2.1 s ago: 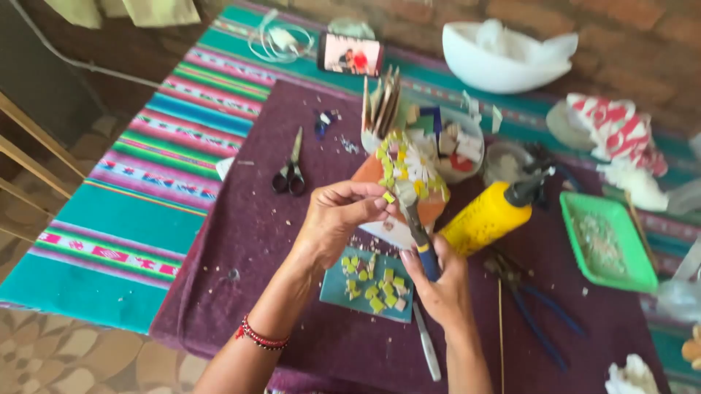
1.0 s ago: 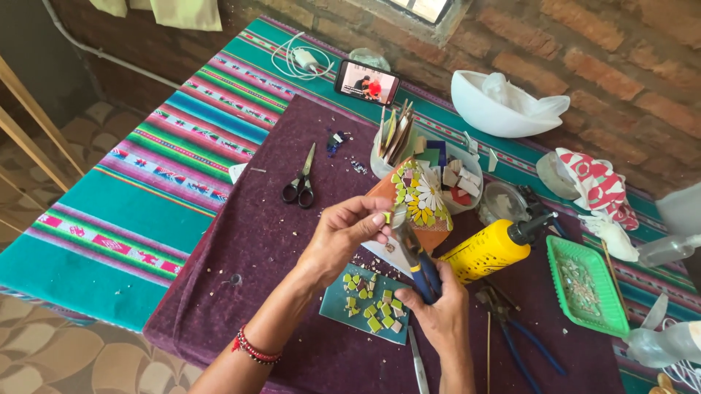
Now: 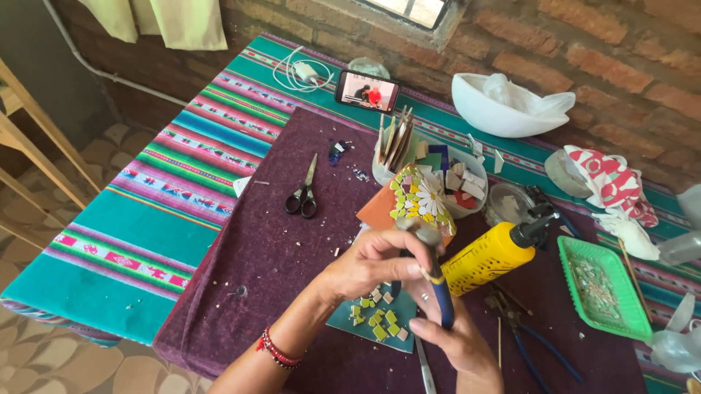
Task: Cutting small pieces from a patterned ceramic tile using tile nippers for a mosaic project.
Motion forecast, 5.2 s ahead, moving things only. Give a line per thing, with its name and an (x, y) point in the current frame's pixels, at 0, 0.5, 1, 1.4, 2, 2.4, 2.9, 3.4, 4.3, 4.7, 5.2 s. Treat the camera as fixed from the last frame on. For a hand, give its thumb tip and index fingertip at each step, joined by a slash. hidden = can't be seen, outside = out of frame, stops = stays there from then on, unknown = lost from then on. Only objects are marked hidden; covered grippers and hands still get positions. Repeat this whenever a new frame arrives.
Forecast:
blue-handled tile nippers: (434, 270) (433, 257) (416, 258) (419, 258) (419, 259) (421, 260) (422, 261) (423, 260) (426, 258) (431, 258) (424, 258)
left hand: (421, 270)/(427, 269) (391, 230)/(391, 230) (374, 213)/(374, 210) (377, 217)/(378, 213) (379, 219)/(380, 214) (378, 218)/(379, 214) (379, 220)/(378, 214) (380, 220)/(379, 216) (373, 211)/(376, 211) (380, 221)/(378, 209) (381, 221)/(383, 209)
right hand: (411, 320)/(404, 266) (422, 285)/(419, 288) (419, 288)/(435, 279) (419, 287)/(438, 270) (419, 287)/(434, 280) (421, 287)/(438, 287) (419, 288)/(438, 274) (423, 287)/(439, 282) (422, 284)/(440, 292) (427, 282)/(442, 292) (428, 287)/(447, 273)

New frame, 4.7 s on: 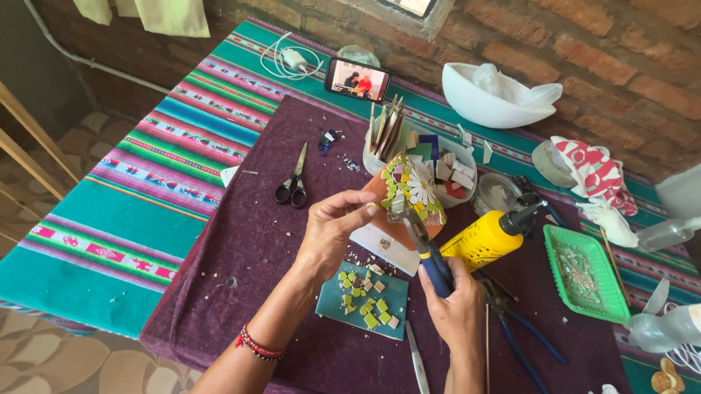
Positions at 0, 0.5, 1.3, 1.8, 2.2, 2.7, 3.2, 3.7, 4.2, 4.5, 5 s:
right hand: (420, 271)/(435, 280) (421, 276)/(440, 262) (422, 279)/(442, 260) (421, 272)/(439, 272) (420, 279)/(444, 258) (415, 276)/(435, 267) (422, 273)/(440, 274) (416, 277)/(438, 262) (416, 277)/(438, 262) (413, 278)/(432, 272) (417, 279)/(439, 264)

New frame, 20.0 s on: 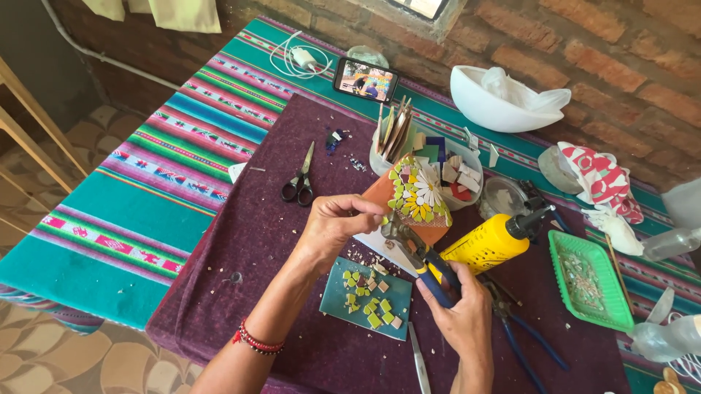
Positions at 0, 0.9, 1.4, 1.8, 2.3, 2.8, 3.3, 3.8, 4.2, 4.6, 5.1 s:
blue-handled tile nippers: (423, 257) (427, 255) (424, 254) (424, 254) (422, 255) (426, 256) (430, 254) (433, 252) (429, 243) (444, 232) (448, 271)
left hand: (380, 219)/(381, 211) (376, 211)/(374, 208) (382, 215)/(380, 208) (383, 217)/(379, 209) (383, 218)/(379, 211) (380, 210)/(379, 206) (386, 216)/(384, 208) (391, 221)/(394, 212) (411, 243)/(414, 236) (426, 228)/(427, 223) (442, 258)/(448, 254)
right hand: (419, 285)/(436, 275) (423, 282)/(441, 272) (421, 283)/(445, 266) (420, 282)/(444, 267) (420, 282)/(440, 271) (424, 280)/(438, 282) (424, 279)/(443, 272) (428, 275)/(450, 267) (413, 275)/(455, 261) (405, 283)/(441, 267) (405, 305)/(393, 258)

